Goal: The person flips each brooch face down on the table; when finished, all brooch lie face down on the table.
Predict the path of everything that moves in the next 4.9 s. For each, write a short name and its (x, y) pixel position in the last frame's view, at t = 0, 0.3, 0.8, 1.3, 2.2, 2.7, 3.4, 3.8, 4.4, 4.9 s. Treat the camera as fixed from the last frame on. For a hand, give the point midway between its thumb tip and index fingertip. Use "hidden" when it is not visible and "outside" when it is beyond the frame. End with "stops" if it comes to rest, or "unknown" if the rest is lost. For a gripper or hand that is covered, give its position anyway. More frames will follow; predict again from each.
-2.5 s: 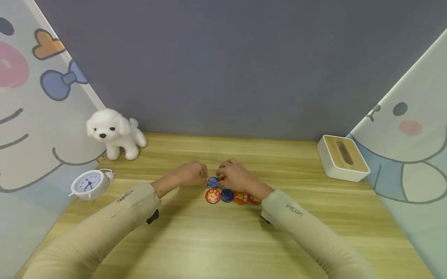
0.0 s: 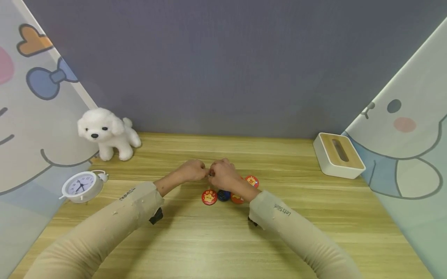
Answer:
small blue round brooch: (208, 174) (210, 173) (210, 172) (209, 172) (209, 179) (208, 181) stops
left hand: (203, 175) (203, 173) (204, 175) (201, 176) (202, 182) (201, 183) (200, 184) (200, 184) (203, 177) (214, 180)
right hand: (208, 182) (211, 177) (213, 176) (212, 175) (213, 179) (213, 181) (214, 181) (214, 181) (218, 174) (226, 181)

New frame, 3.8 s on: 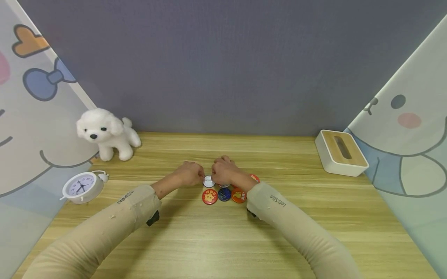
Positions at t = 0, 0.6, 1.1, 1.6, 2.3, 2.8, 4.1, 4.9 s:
Christmas tree round brooch: (223, 184) (223, 184) (223, 184) (223, 181) (223, 181) (223, 180) (223, 176) (227, 175)
left hand: (201, 184) (203, 176) (214, 180) (218, 183) (218, 184) (218, 183) (216, 177) (221, 172)
right hand: (215, 181) (218, 173) (227, 181) (225, 182) (225, 182) (226, 181) (220, 185) (230, 180)

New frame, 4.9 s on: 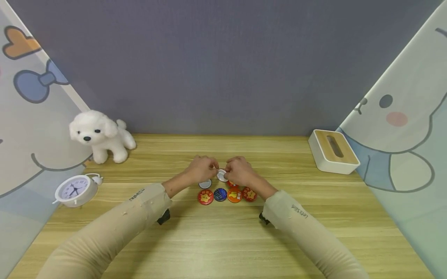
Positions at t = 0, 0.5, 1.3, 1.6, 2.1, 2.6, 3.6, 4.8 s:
right hand: (225, 180) (224, 180) (221, 177) (221, 177) (220, 177) (221, 178) (222, 177) (235, 177)

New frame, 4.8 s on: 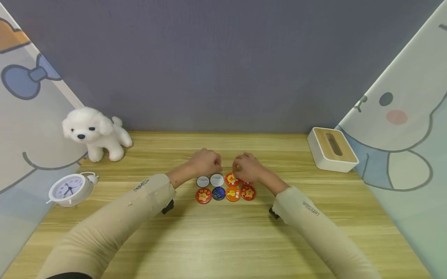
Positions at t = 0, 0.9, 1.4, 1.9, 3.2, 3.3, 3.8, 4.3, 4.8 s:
left hand: (219, 172) (226, 180) (227, 181) (227, 180) (225, 176) (226, 175) (226, 173) (227, 170) (228, 175)

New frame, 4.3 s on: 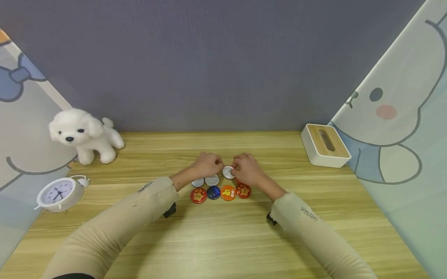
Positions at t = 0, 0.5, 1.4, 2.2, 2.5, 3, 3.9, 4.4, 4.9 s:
right hand: (232, 174) (233, 172) (231, 171) (230, 174) (230, 175) (230, 175) (229, 175) (230, 165) (242, 167)

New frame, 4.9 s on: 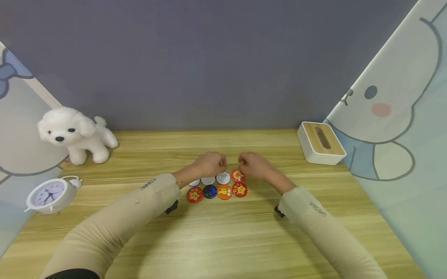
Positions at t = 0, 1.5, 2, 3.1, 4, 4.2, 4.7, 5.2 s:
left hand: (225, 171) (233, 179) (232, 179) (234, 178) (232, 173) (232, 173) (232, 170) (235, 168)
right hand: (238, 166) (239, 178) (239, 177) (242, 177) (236, 179) (235, 180) (240, 178) (245, 173)

